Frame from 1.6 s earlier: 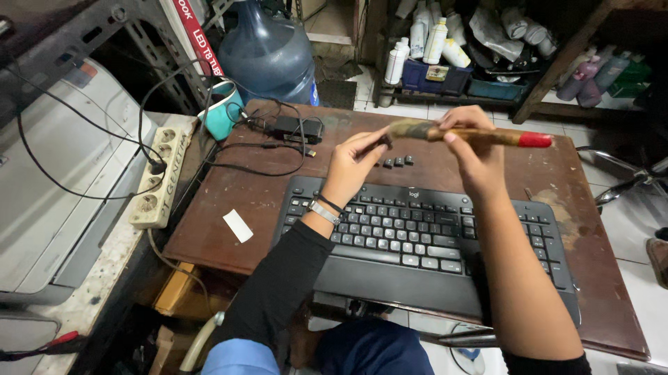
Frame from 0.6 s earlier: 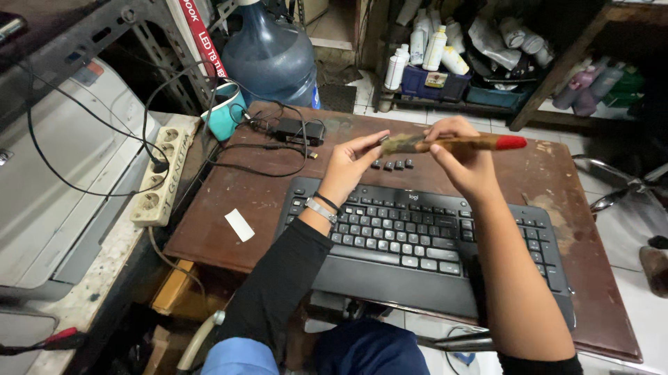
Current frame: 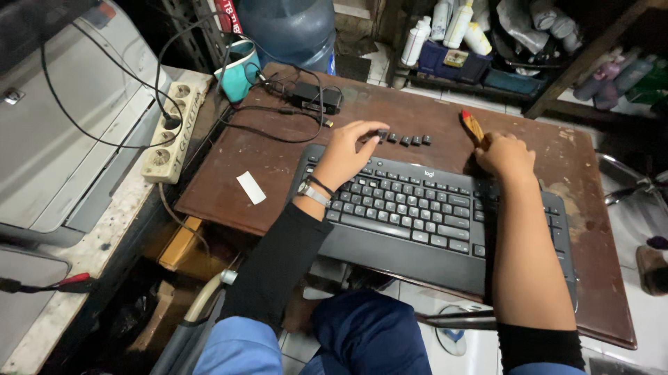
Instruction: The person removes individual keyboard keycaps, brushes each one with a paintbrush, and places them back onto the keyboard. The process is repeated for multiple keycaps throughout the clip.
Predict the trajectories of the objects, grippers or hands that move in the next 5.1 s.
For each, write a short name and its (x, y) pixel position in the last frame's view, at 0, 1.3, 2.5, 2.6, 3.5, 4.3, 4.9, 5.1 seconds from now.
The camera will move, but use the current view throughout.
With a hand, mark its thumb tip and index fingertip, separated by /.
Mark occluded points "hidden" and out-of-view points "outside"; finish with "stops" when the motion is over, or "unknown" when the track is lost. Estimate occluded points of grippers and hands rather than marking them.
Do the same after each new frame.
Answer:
wooden paintbrush with red tip: (478, 135) (482, 147) (482, 147) (482, 147) (501, 86) (483, 107) (523, 111) (497, 107)
small black keycap: (380, 134) (372, 167) hidden hidden hidden hidden hidden hidden
small black keycap: (426, 140) (426, 140) (426, 140) (426, 140) (436, 118) (407, 120) (422, 109) (424, 116)
left hand: (376, 138)/(388, 126) (368, 167)/(369, 155) (375, 137)/(375, 136) (400, 125)/(399, 123) (438, 128)/(439, 112) (417, 123)/(427, 108) (424, 115)/(429, 98) (423, 124)/(427, 109)
right hand: (477, 150)/(487, 139) (379, 183)/(377, 170) (373, 183)/(380, 183) (378, 183)/(382, 182) (480, 109)/(500, 99) (434, 114)/(467, 102) (462, 106)/(500, 103) (450, 105)/(485, 99)

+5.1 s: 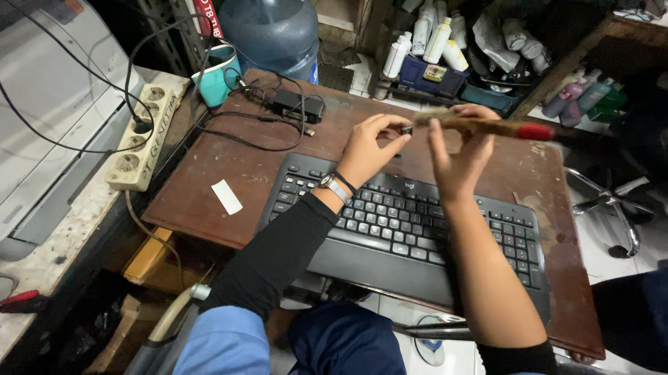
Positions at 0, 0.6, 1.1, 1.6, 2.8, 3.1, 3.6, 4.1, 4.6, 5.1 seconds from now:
wooden paintbrush with red tip: (480, 125) (486, 132) (496, 127) (518, 129) (489, 120) (471, 115) (460, 148) (468, 161) stops
small black keycap: (406, 129) (396, 127) (402, 122) (406, 129) (395, 131) (400, 123) (386, 127) (376, 145) (351, 174) (344, 185)
left hand: (405, 138)/(410, 123) (397, 133)/(397, 121) (401, 127)/(399, 123) (409, 132)/(407, 123) (401, 136)/(414, 106) (400, 127)/(408, 109) (386, 127)/(386, 122) (373, 142)/(377, 136) (350, 171)/(349, 168) (338, 188)/(341, 176)
right hand: (433, 120)/(467, 116) (431, 126)/(465, 121) (429, 131)/(463, 122) (445, 129)/(482, 120) (426, 128)/(456, 116) (451, 147)/(471, 131) (438, 154)/(452, 134) (381, 157)/(386, 142) (352, 185)/(360, 170) (349, 197)/(353, 183)

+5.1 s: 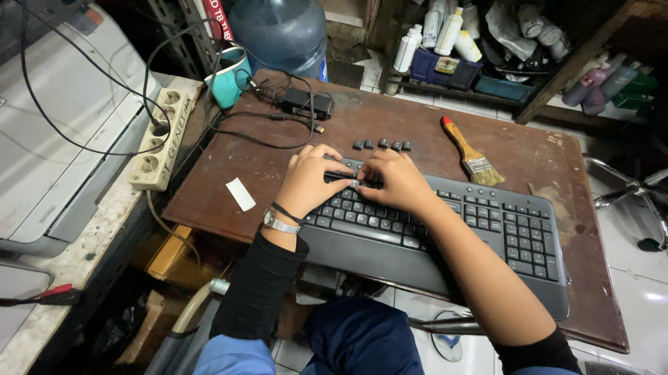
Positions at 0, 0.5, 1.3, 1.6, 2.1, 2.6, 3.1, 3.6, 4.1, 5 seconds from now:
wooden paintbrush with red tip: (468, 151) (468, 151) (468, 151) (468, 151) (468, 151) (468, 151) (563, 85) (509, 122) (494, 115) (482, 104)
small black keycap: (406, 145) (406, 145) (406, 145) (410, 142) (417, 137) (416, 120) (418, 116) hidden hidden (418, 123)
left hand: (348, 183)/(351, 172) (348, 189)/(349, 183) (349, 187)/(347, 185) (348, 187)/(349, 184) (366, 152)/(369, 144) (413, 122)/(414, 107) (418, 125)/(417, 101) (419, 134)/(419, 117) (418, 133)/(420, 118) (417, 132)/(414, 113)
right hand: (360, 192)/(364, 179) (361, 190)/(363, 181) (360, 188)/(366, 187) (366, 171)/(374, 168) (419, 147)/(419, 137) (437, 129)/(444, 99) (498, 103)/(524, 88) (427, 133)/(469, 113) (428, 124)/(466, 112) (434, 117)/(463, 105)

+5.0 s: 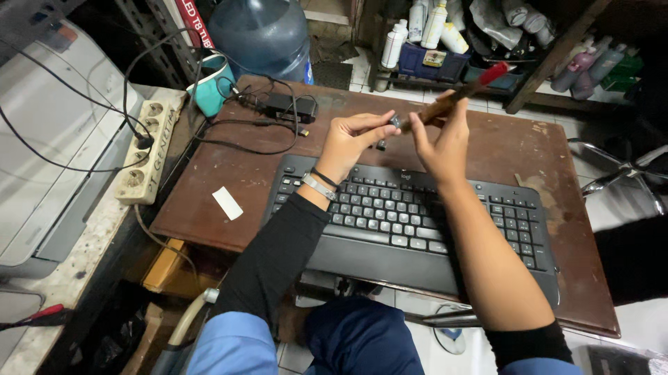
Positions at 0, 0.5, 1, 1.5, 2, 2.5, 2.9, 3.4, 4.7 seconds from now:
wooden paintbrush with red tip: (452, 100) (498, 91) (501, 96) (492, 108) (451, 132) (455, 146) stops
small black keycap: (396, 122) (386, 115) (393, 120) (392, 115) (390, 109) (389, 126) (385, 133) (340, 168) (320, 183)
left hand: (396, 130)/(392, 112) (389, 123)/(382, 110) (395, 127)/(387, 114) (396, 127)/(392, 112) (380, 115)/(383, 94) (386, 130)/(386, 110) (380, 137)/(385, 117) (344, 170)/(345, 160) (325, 191)/(324, 177)
right hand: (412, 114)/(439, 100) (445, 98)/(469, 88) (442, 99)/(468, 87) (427, 114)/(457, 100) (448, 153)/(465, 140) (392, 136)/(389, 115) (387, 142)/(386, 130) (364, 169)/(361, 151) (332, 191)/(330, 180)

